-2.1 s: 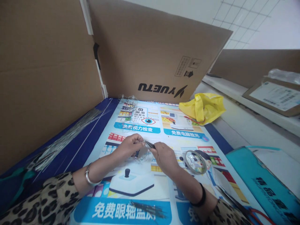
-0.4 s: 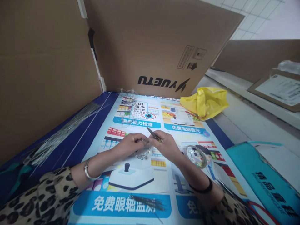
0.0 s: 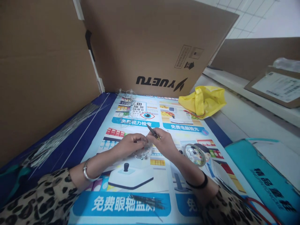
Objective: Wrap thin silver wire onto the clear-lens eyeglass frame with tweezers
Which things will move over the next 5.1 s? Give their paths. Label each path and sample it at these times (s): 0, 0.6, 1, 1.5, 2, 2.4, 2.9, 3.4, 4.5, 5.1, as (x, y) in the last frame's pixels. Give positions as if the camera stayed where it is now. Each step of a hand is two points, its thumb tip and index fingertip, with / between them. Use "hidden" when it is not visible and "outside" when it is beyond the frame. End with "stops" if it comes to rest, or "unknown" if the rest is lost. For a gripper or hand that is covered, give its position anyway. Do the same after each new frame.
small silver wire frame: (144, 151) (144, 150) (145, 148) (145, 141) (145, 148) (144, 148) (144, 149) (144, 148) stops
left hand: (146, 144)/(148, 145) (146, 144)/(147, 145) (148, 143)/(150, 141) (145, 141)/(148, 135) (148, 144)/(148, 143) (146, 144)/(147, 144) (146, 142)/(148, 143) (145, 141)/(147, 142) (145, 144)/(146, 144) (143, 144)/(144, 143)

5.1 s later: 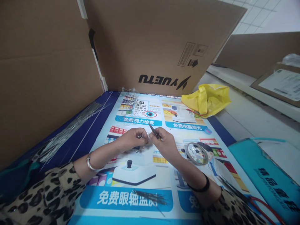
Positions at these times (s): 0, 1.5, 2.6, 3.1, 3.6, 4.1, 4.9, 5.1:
dark plier-style tweezers: (155, 133) (139, 164) (137, 164) (141, 160) (156, 145) (154, 145) stops
right hand: (151, 135)/(152, 137) (148, 156)/(139, 151) (144, 161)/(138, 154) (145, 161)/(141, 154) (155, 148)/(160, 148) stops

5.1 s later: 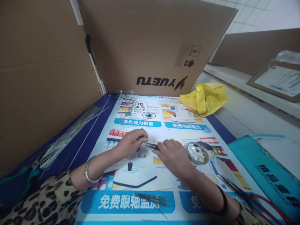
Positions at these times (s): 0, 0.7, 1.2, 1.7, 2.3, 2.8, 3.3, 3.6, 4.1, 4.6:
small silver wire frame: (143, 151) (144, 151) (144, 151) (143, 151) (144, 150) (144, 150) (145, 149) (145, 148) (144, 144) (144, 144)
dark plier-style tweezers: (153, 146) (153, 146) (153, 146) (153, 146) (153, 146) (154, 144) (151, 142) (150, 141) (152, 141) (149, 141)
left hand: (146, 139)/(146, 142) (147, 138)/(147, 142) (147, 139)/(148, 142) (146, 139)/(147, 142) (145, 137)/(146, 140) (145, 138)/(146, 139) (144, 138)/(145, 140) (143, 136)/(144, 138) (141, 134)/(141, 137) (141, 134)/(141, 137)

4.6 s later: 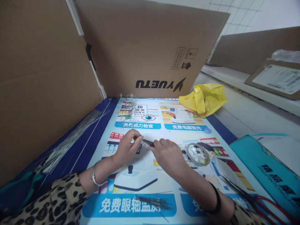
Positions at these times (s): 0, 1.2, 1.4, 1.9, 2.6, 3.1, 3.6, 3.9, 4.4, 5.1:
small silver wire frame: (143, 146) (141, 146) (141, 146) (142, 145) (140, 147) (136, 154) (138, 157) (138, 158) (138, 158) (135, 150)
dark plier-style tweezers: (149, 143) (147, 143) (147, 144) (146, 143) (148, 144) (150, 151) (148, 152) (147, 154) (146, 152) (158, 140)
left hand: (140, 137)/(140, 140) (139, 136)/(140, 139) (139, 136)/(140, 138) (140, 137)/(140, 140) (139, 135)/(139, 138) (142, 137)/(140, 141) (142, 139)/(141, 142) (143, 141)/(141, 143) (144, 142)/(142, 144) (136, 133)/(133, 135)
right hand: (151, 148)/(156, 148) (150, 149)/(155, 149) (150, 148)/(155, 149) (148, 147)/(152, 148) (149, 149)/(155, 150) (148, 157)/(150, 151) (146, 158)/(148, 155) (145, 161)/(147, 155) (148, 156)/(152, 152) (157, 145)/(154, 147)

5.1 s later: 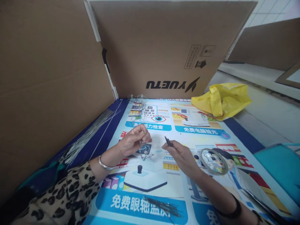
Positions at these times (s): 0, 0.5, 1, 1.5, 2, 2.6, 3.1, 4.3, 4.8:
small silver wire frame: (145, 150) (149, 145) (148, 140) (148, 141) (146, 139) (146, 139) (146, 141) (144, 150) (144, 152)
dark plier-style tweezers: (169, 142) (162, 148) (156, 141) (155, 142) (155, 140) (152, 138) (153, 139) (156, 147) (153, 148)
right hand: (168, 147)/(164, 149) (162, 153)/(162, 150) (158, 146)/(164, 145) (155, 147)/(162, 146) (156, 143)/(162, 143) (154, 143)/(160, 143) (155, 144)/(162, 144) (155, 150)/(157, 151) (153, 152)/(155, 150)

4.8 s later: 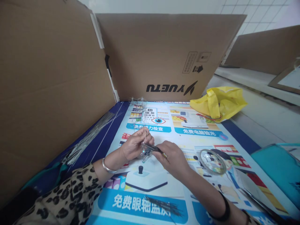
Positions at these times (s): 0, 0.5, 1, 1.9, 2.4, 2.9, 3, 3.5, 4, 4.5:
small silver wire frame: (146, 152) (147, 147) (150, 144) (152, 148) (157, 151) (157, 149) (158, 147) (157, 150) (157, 151) (156, 148)
dark plier-style tweezers: (154, 149) (158, 146) (163, 141) (158, 144) (163, 141) (161, 138) (163, 137) (158, 139) (157, 140) (165, 138)
left hand: (148, 132)/(146, 137) (148, 130)/(146, 136) (149, 132)/(146, 137) (153, 139)/(151, 142) (158, 143)/(155, 146) (156, 143)/(153, 144) (156, 141)/(153, 142) (153, 140)/(150, 144) stops
right hand: (154, 152)/(155, 151) (156, 148)/(161, 152) (158, 147)/(159, 147) (156, 151)/(157, 142) (162, 149)/(163, 147) (163, 146)/(163, 144) (164, 144)/(163, 141) (160, 146)/(162, 142) (162, 148)/(160, 142) (164, 145)/(160, 142)

